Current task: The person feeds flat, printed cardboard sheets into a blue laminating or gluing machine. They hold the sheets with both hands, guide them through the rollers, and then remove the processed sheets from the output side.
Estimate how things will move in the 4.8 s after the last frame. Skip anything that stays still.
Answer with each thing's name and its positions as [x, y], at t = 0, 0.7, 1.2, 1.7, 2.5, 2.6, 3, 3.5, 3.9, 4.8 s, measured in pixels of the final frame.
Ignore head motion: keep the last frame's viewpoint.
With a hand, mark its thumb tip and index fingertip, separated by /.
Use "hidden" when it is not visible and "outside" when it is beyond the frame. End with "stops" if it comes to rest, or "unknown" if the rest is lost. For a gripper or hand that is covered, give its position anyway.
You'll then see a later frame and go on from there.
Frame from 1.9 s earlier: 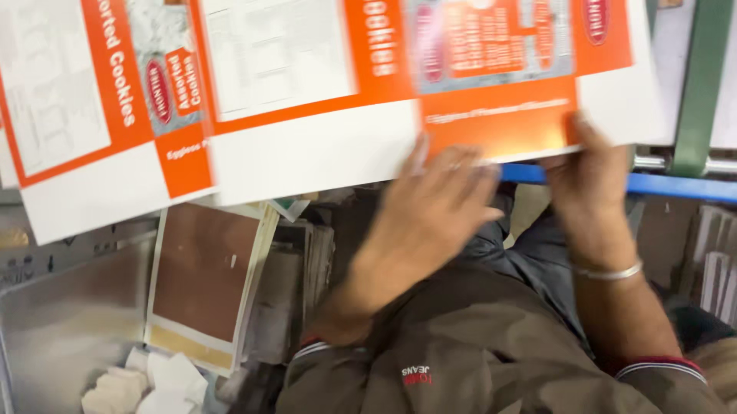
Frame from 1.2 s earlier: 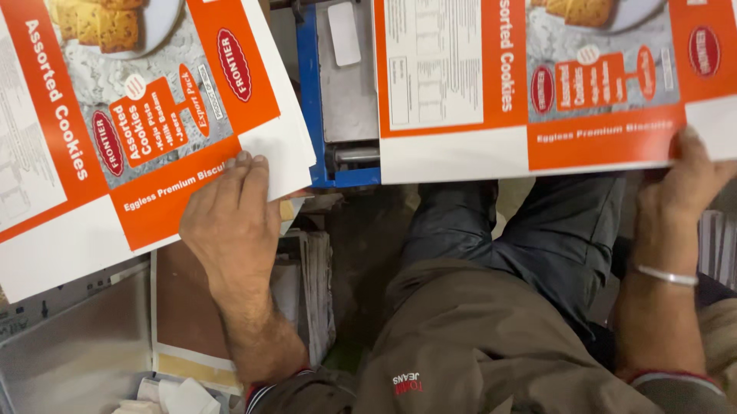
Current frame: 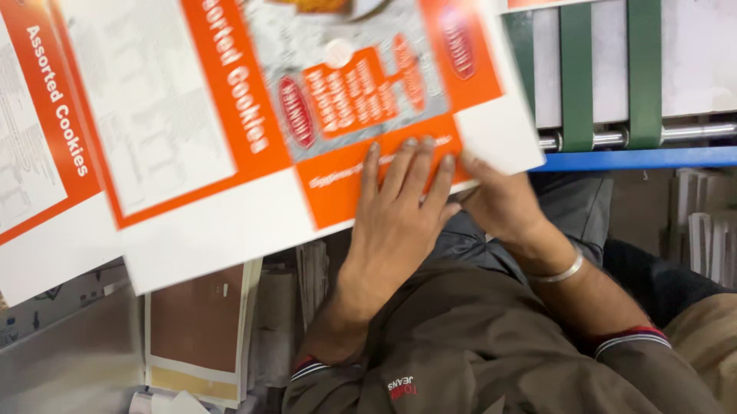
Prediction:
orange and white printed cookie box sheet: [276, 98] [553, 78] [540, 72] [515, 52] [515, 52] hidden hidden hidden hidden hidden
orange and white printed cookie box sheet: [46, 138] [122, 118] [131, 109] [112, 109] [328, 97] [398, 94] [551, 62] [544, 83] [535, 64] [567, 11]
orange and white printed cookie box sheet: hidden hidden hidden [54, 141] [54, 141] [54, 141] [108, 127] [129, 109] [125, 104] [286, 97]
left hand: [439, 205]/[430, 158] [259, 178]/[251, 154] [263, 193]/[257, 164] [213, 196]/[197, 165] [431, 200]/[418, 151] [391, 192]/[372, 147] [270, 169]/[257, 131] [269, 186]/[259, 160] [260, 194]/[243, 165] [440, 203]/[428, 159]
right hand: [476, 156]/[465, 129] [692, 160]/[714, 135] [665, 124]/[677, 103] [582, 138]/[570, 129] [521, 132]/[521, 102] [585, 108]/[594, 78] [698, 120]/[695, 97] [677, 164]/[699, 135] [627, 114]/[625, 110] [482, 147]/[472, 117]

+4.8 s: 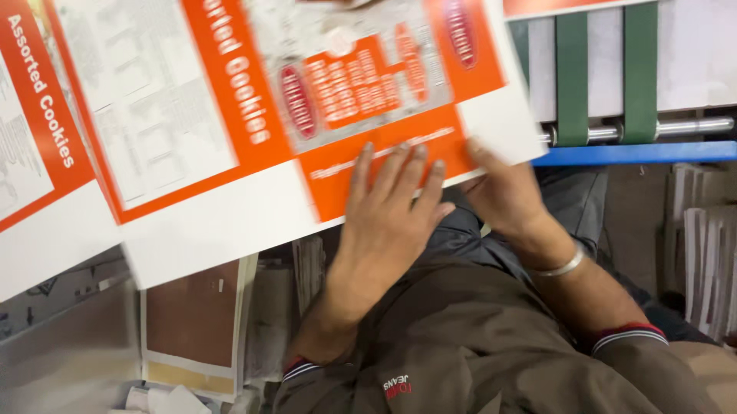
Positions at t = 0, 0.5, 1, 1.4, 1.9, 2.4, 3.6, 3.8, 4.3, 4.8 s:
orange and white printed cookie box sheet: [276, 98] [543, 66] [534, 99] [538, 69] [516, 44] [516, 44] hidden hidden hidden hidden
orange and white printed cookie box sheet: [40, 144] [100, 116] [115, 115] [113, 116] [84, 107] [284, 109] [531, 79] [533, 68] [531, 30] [531, 30]
orange and white printed cookie box sheet: hidden hidden hidden hidden [221, 115] [221, 115] [103, 104] [102, 103] [95, 99] [219, 112]
left hand: [436, 204]/[423, 159] [259, 166]/[241, 137] [256, 185]/[238, 155] [250, 180]/[236, 159] [162, 187]/[148, 151] [446, 212]/[426, 150] [238, 181]/[232, 157] [245, 182]/[235, 147] [191, 186]/[181, 156] [388, 180]/[378, 141]
right hand: [478, 146]/[468, 115] [677, 102]/[698, 78] [662, 186]/[687, 158] [659, 111]/[672, 89] [583, 128]/[570, 117] [494, 141]/[488, 107] [677, 155]/[695, 124] [658, 119]/[669, 96] [577, 143]/[568, 133] [455, 171]/[437, 141]

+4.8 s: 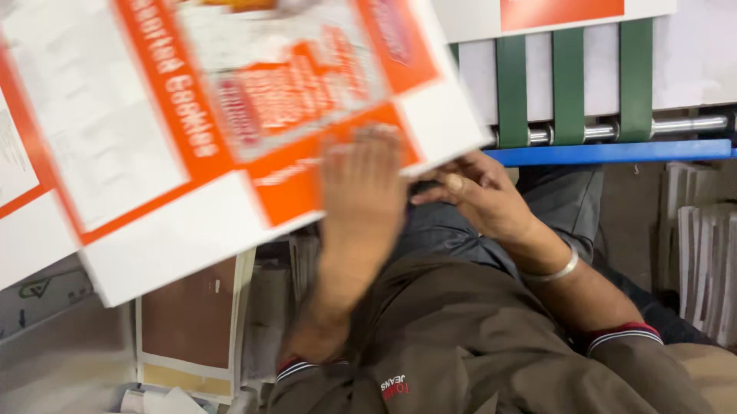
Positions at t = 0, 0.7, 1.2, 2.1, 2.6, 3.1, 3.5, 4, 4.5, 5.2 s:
orange and white printed cookie box sheet: [225, 103] [553, 69] [540, 89] [520, 33] [520, 33] hidden hidden hidden hidden hidden
orange and white printed cookie box sheet: [23, 184] [110, 102] [122, 99] [90, 117] [353, 107] [545, 71] [535, 94] [540, 62] [521, 37] hidden
orange and white printed cookie box sheet: hidden hidden hidden [247, 116] [247, 116] [106, 126] [114, 117] [111, 117] [137, 145] [506, 60]
left hand: [392, 177]/[384, 137] [242, 156]/[230, 129] [249, 168]/[233, 134] [214, 159]/[184, 124] [396, 192]/[370, 140] [250, 140]/[240, 118] [243, 150]/[219, 126] [261, 148]/[235, 123] [316, 159]/[298, 121] [274, 141]/[220, 90]
right hand: [459, 169]/[442, 138] [685, 126]/[710, 96] [674, 176]/[696, 144] [555, 134]/[537, 119] [564, 115]/[570, 85] [705, 136]/[691, 112] [669, 184]/[692, 152] [647, 115]/[647, 99] [530, 150]/[511, 127] [662, 118]/[662, 94]

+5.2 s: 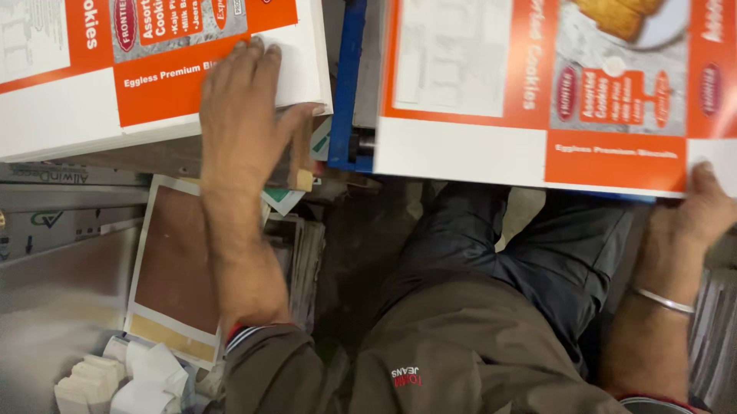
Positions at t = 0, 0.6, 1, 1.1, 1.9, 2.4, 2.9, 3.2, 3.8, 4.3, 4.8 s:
orange and white printed cookie box sheet: [564, 75] [590, 109] [606, 90] [603, 86] [627, 1] [627, 1] hidden hidden hidden hidden hidden
orange and white printed cookie box sheet: [138, 58] [156, 38] [176, 25] [173, 20] [108, 1] [395, 27] [591, 91] [593, 109] [599, 79] outside outside
orange and white printed cookie box sheet: hidden hidden hidden hidden [237, 15] [237, 15] [237, 15] [165, 17] [164, 3] outside [348, 29]
left hand: [319, 113]/[278, 52] [275, 98]/[270, 85] [290, 111]/[279, 95] [293, 114]/[277, 93] [177, 52]/[165, 33] [487, 201]/[485, 142] [285, 113]/[242, 62] [275, 106]/[247, 80] [278, 125]/[254, 87] [188, 36]/[180, 24] [462, 191]/[457, 128]
right hand: [704, 163]/[708, 139] [699, 244]/[724, 219] [715, 185]/[736, 162] [710, 166]/[728, 146] [605, 178]/[595, 164] [530, 146]/[518, 116] [715, 171]/outside [703, 236]/[729, 204] [680, 142]/[683, 132] [600, 164]/[588, 150] [542, 140]/[544, 113]

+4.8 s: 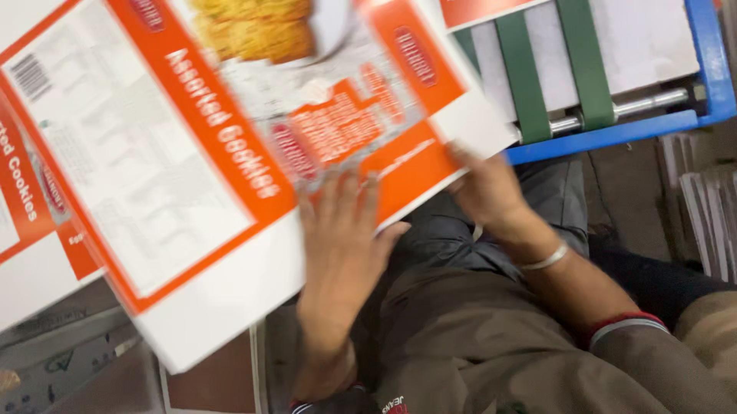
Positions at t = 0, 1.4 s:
orange and white printed cookie box sheet: [236, 132] [482, 83]
orange and white printed cookie box sheet: [35, 213] [69, 178]
left hand: [395, 227]/[365, 175] [216, 216]/[198, 193]
right hand: [456, 148]/[451, 122] [579, 106]/[578, 94]

